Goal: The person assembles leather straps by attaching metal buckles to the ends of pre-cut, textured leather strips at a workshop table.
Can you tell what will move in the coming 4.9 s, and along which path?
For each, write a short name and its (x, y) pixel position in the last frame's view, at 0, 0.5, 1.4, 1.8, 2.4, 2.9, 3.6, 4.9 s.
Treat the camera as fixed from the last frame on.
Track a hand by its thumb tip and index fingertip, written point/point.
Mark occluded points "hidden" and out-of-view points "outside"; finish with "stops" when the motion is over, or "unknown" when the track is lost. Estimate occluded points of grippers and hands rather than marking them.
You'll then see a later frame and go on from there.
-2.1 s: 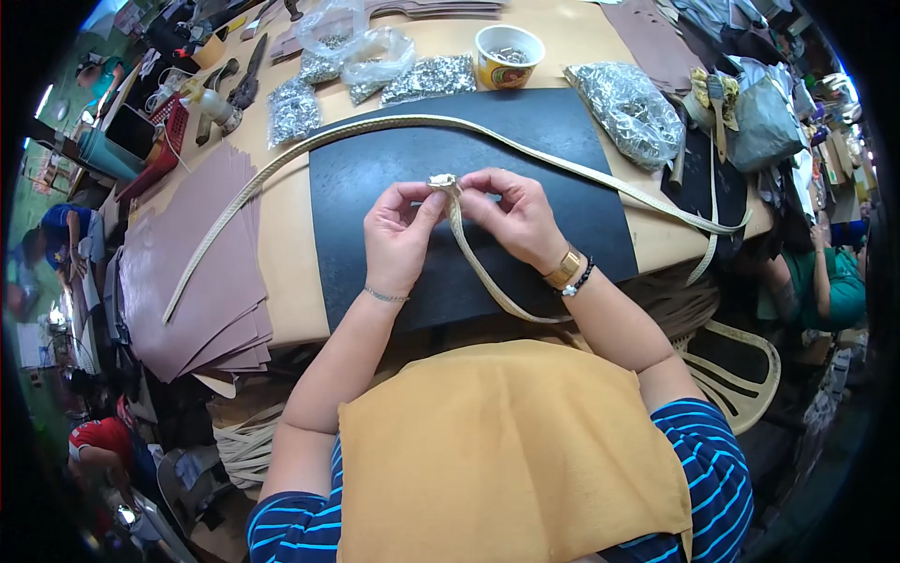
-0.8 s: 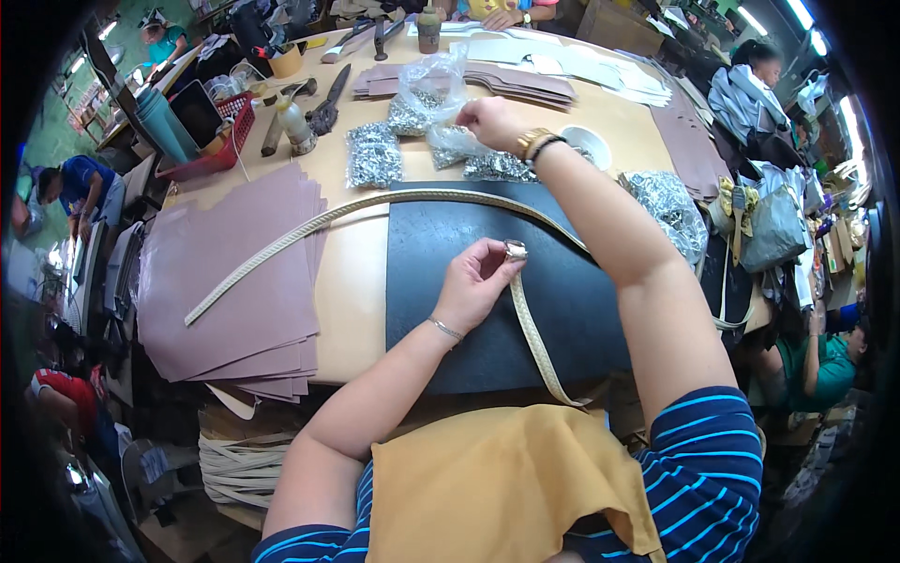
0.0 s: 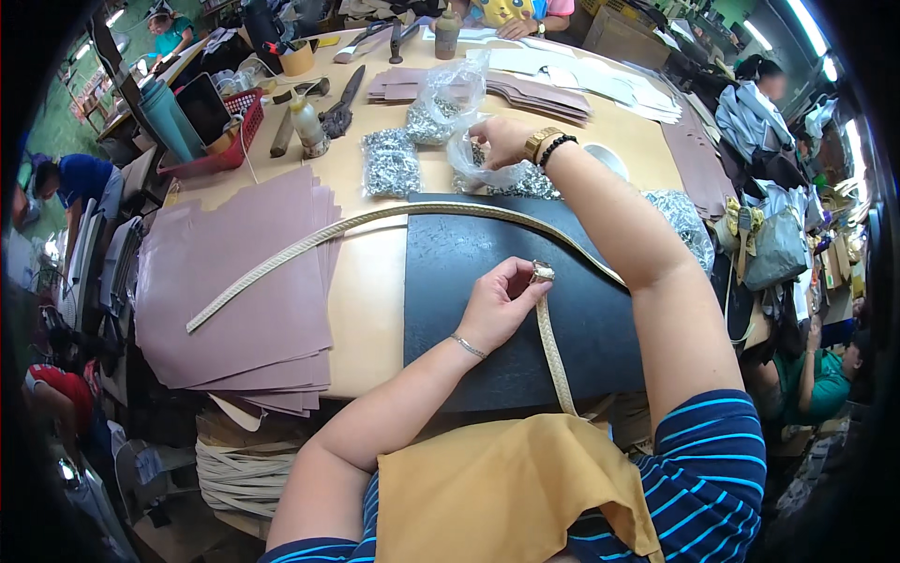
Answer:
cream woven strap with metal buckle: (551, 355) (553, 357) (552, 351) (553, 359) (550, 357) (554, 363) (553, 348) (585, 343)
left hand: (547, 285)/(544, 275) (548, 290)/(545, 280) (550, 290)/(546, 280) (548, 292)/(544, 282) (545, 290)/(541, 278) (544, 284)/(543, 275) (525, 276)/(529, 267) (532, 285)/(533, 279)
right hand: (482, 171)/(469, 139) (457, 102)/(443, 100) (441, 111)/(448, 112) (457, 104)/(465, 119) (472, 155)/(470, 150) (478, 148)/(482, 141) (558, 293)/(552, 284) (568, 279)/(564, 263)

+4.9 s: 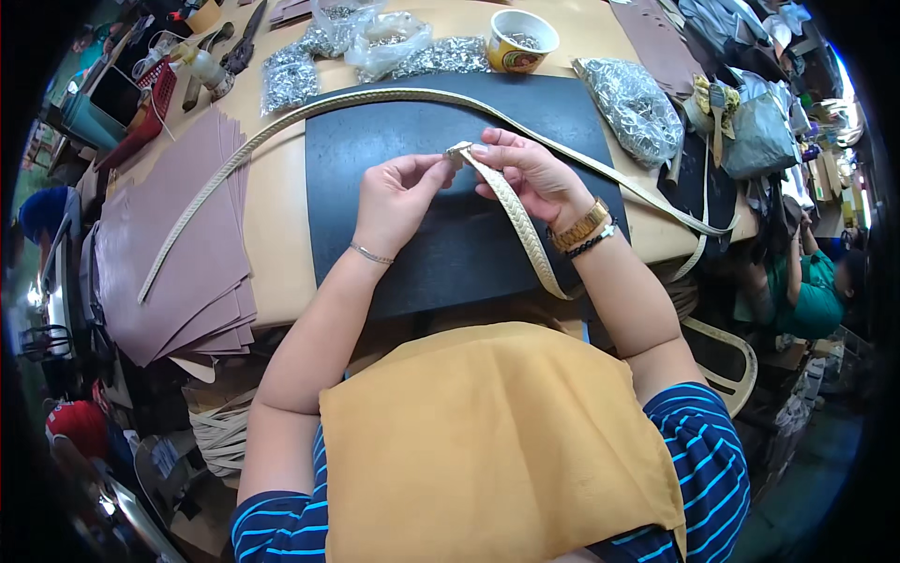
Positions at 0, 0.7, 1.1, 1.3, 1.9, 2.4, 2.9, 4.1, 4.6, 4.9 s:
cream woven strap with metal buckle: (522, 225) (487, 233) (478, 229) (467, 227) (452, 216) (457, 235) (499, 274) (503, 273) (498, 249) (506, 252)
left hand: (444, 164)/(448, 158) (431, 160)/(435, 147) (429, 155)/(431, 143) (414, 143)/(417, 132) (381, 128)/(382, 119) (402, 151)/(396, 137) (453, 215)/(473, 218) (460, 215)/(467, 216) (441, 188)/(439, 174) (439, 182)/(437, 167)
right hand: (481, 148)/(484, 136) (448, 153)/(466, 139) (449, 148)/(443, 134) (428, 143)/(427, 118) (455, 53)/(454, 55) (457, 53)/(456, 48) (492, 202)/(479, 190) (503, 226)/(485, 207) (468, 189)/(458, 162) (462, 181)/(455, 159)

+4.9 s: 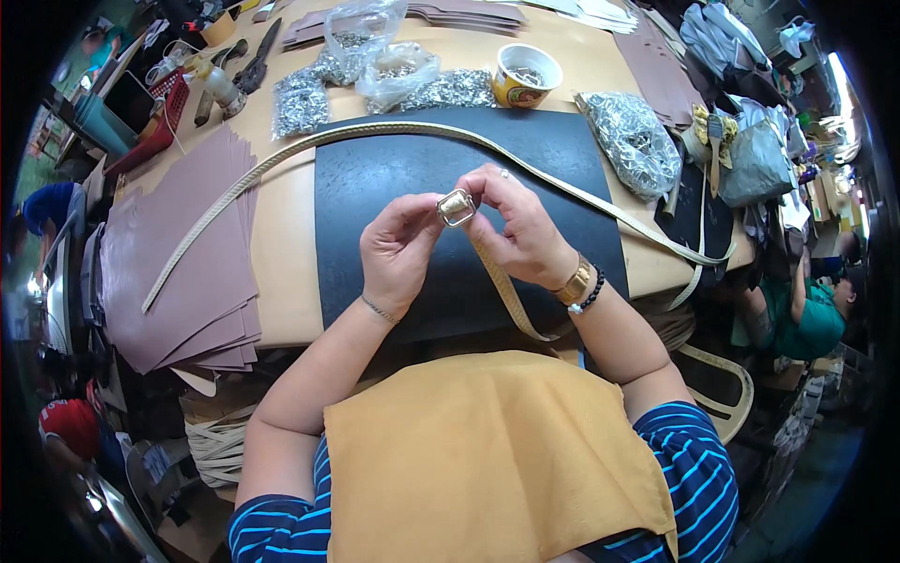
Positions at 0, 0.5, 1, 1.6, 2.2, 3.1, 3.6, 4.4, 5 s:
cream woven strap with metal buckle: (505, 287) (420, 249) (266, 368) (253, 442) hidden hidden hidden hidden hidden
cream woven strap without buckle: (427, 128) (427, 128) (427, 128) (427, 128) (427, 128) (435, 283) (445, 289) (449, 284) (449, 283)
left hand: (443, 218)/(442, 204) (389, 229)/(402, 210) (142, 378)/(145, 370) (111, 426)/(108, 420) (332, 407)/(324, 409) (411, 293)/(410, 283) (412, 291)/(409, 290) (408, 305)/(414, 293) (412, 308)/(414, 299)
right hand: (465, 218)/(459, 197) (432, 264)/(425, 262) (522, 321)/(524, 332) (285, 444)/(303, 435) (381, 366)/(362, 348) (478, 289)/(477, 282) (496, 284)/(496, 277) (501, 294)/(499, 278) (498, 293)/(497, 277)

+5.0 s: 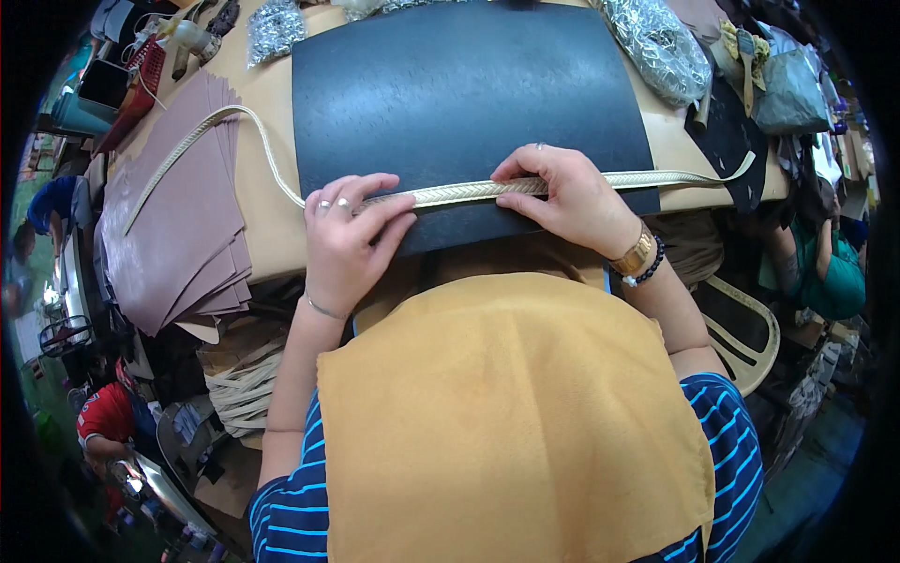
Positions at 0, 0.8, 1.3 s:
cream woven strap without buckle: (454, 191) (403, 185) (451, 190)
left hand: (406, 219)/(407, 207) (198, 231)/(193, 230) (435, 204)/(438, 185)
right hand: (506, 196)/(504, 178) (571, 167)/(569, 164) (540, 180)/(547, 172)

